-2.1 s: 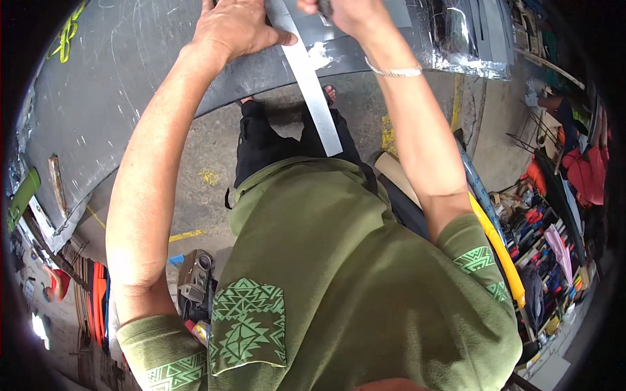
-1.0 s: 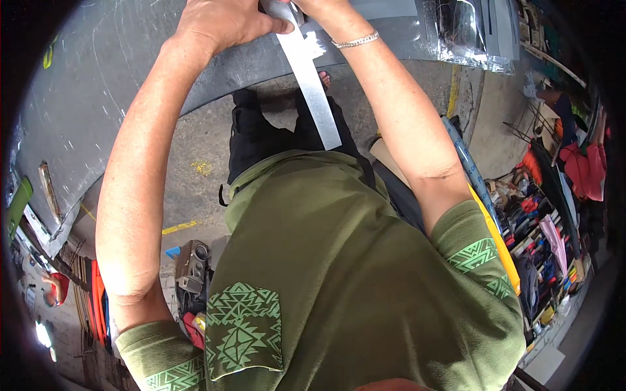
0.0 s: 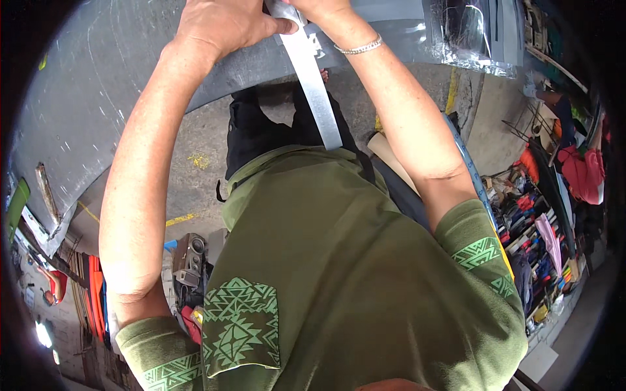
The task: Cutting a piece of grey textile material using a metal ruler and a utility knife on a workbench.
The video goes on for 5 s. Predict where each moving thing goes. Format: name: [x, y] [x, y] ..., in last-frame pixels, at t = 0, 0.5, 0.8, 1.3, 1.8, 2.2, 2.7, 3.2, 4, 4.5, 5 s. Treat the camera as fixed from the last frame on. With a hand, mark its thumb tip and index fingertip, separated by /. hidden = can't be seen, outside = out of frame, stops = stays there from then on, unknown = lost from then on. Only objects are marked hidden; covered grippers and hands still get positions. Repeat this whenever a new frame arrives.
long metal ruler: [304, 61] [301, 56] [279, 8] outside outside outside outside outside outside outside outside
grey utility knife: [301, 16] [298, 9] outside [379, 89] [348, 93] [425, 129] [401, 132] [384, 125] [329, 93] [315, 80] [306, 80]
grey textile panel with flag patch: [381, 14] [381, 14] [381, 14] [381, 14] [381, 14] outside outside outside stops
left hand: [286, 22]/outside [286, 24]/outside [288, 22]/outside [291, 24]/outside outside [281, 52]/[273, 25] [287, 35]/outside [289, 11]/outside [286, 4]/outside outside outside
right hand: outside outside outside [363, 105]/[369, 94] [341, 96]/[347, 83] [417, 121]/[415, 125] [394, 117]/[388, 123] [370, 112]/[370, 115] [331, 97]/[343, 70] [306, 86]/[328, 51] [305, 90]/[325, 51]

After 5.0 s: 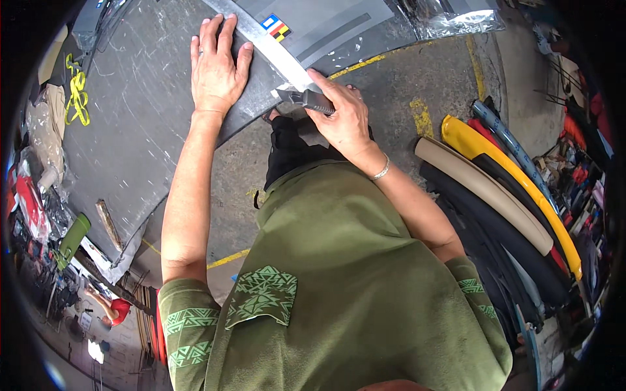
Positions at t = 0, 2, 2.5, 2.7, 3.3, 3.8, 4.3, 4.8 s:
grey utility knife: [309, 100] [319, 98] [319, 102] [321, 103] [323, 108] [323, 110] [322, 109] [328, 108]
right hand: [313, 108]/[314, 71] [311, 101]/[316, 74] [314, 108]/[314, 72] [316, 110]/[315, 74] [324, 111]/[318, 78] stops

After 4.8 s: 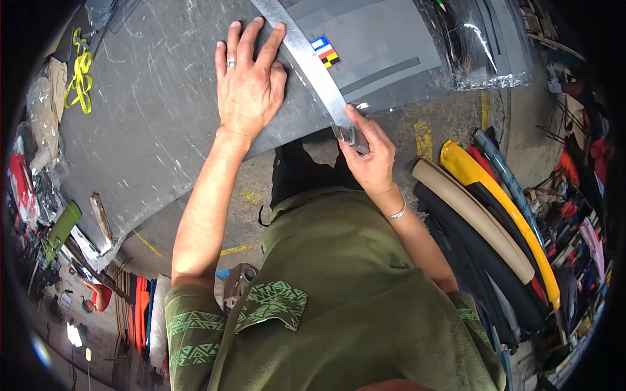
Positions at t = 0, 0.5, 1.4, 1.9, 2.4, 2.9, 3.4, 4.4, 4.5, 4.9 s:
long metal ruler: [302, 53] [304, 57] [300, 51] [301, 51] [309, 63] [315, 66] [314, 66] [318, 71] [318, 70] [321, 77]
grey utility knife: [353, 139] [349, 133] [351, 137] [352, 134] [378, 126] [323, 42] [317, 40] [308, 34] [310, 33] [313, 36]
left hand: [280, 64]/[287, 29] [316, 77]/[285, 28] [319, 79]/[286, 30] [320, 76]/[286, 26] [318, 68]/[298, 26] stops
right hand: [349, 139]/[352, 108] [345, 135]/[351, 107] [347, 136]/[352, 107] [346, 135]/[352, 107] [372, 129]/[384, 104] [342, 66]/[336, 30] [333, 57]/[320, 25] [329, 57]/[317, 24] [330, 55]/[318, 24] [331, 60]/[322, 28]

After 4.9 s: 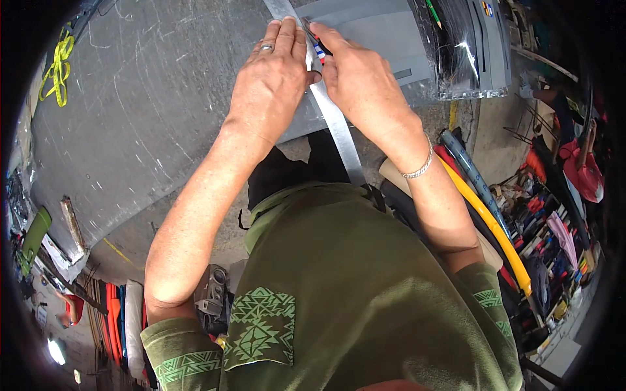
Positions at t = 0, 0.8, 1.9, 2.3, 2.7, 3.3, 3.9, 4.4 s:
long metal ruler: [316, 80] [349, 74] [340, 73] [334, 70] [334, 71] [325, 65] [317, 58] [335, 104]
grey utility knife: [316, 39] outside [310, 5] [308, 6] [308, 7] [294, 14] [298, 3] [309, 10]
right hand: [331, 65]/[325, 32] outside outside outside outside outside outside outside

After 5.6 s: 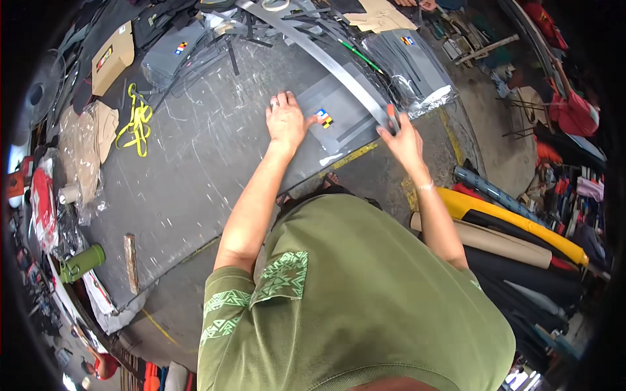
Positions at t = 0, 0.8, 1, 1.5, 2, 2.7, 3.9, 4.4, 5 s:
long metal ruler: [328, 61] [297, 61] stops
grey utility knife: [393, 119] [346, 98] stops
grey textile panel with flag patch: [337, 109] [268, 154] [265, 151] [265, 152] [271, 161] [261, 155] [262, 151] [222, 186] [234, 195]
narrow grey textile strip: hidden hidden hidden [237, 131] [278, 134] [342, 141] hidden hidden hidden
left hand: [317, 119]/[291, 96] [234, 144]/[231, 125] [237, 137]/[233, 120] [240, 134]/[237, 116] [246, 135]/[243, 117] [237, 136]/[227, 131] [212, 22]/[212, 22] [244, 187]/[225, 170] [223, 232]/[229, 227]
right hand: [383, 130]/[398, 121] [307, 98]/[308, 83] [265, 133]/[258, 120] [259, 132]/[256, 125] [261, 135]/[261, 129] [324, 108]/[322, 110] [317, 158]/[324, 151] [320, 188]/[319, 184] [280, 198]/[279, 193]

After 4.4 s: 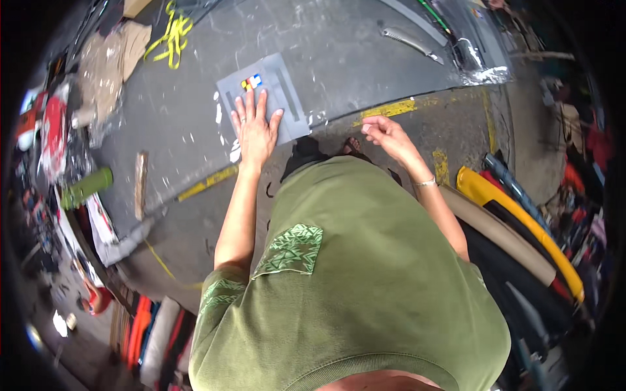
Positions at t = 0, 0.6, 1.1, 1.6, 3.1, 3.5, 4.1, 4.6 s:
grey textile panel with flag patch: [264, 101] [277, 109] [279, 79] [219, 51] [185, 73] [206, 96] [212, 86] [224, 86]
left hand: [284, 110]/[266, 90] [251, 156]/[257, 153] [244, 111]/[238, 92] [157, 102]/[144, 57] [107, 87]/[191, 0] [136, 120]/[212, 24] [128, 90]/[211, 14] [99, 135]/[131, 54]
right hand: [367, 127]/[365, 123] [322, 129]/[320, 124] [330, 117]/[338, 89] [347, 85]/[339, 39] [277, 92]/[283, 51] [277, 95]/[283, 61] [265, 128]/[278, 64] [281, 124]/[311, 54]

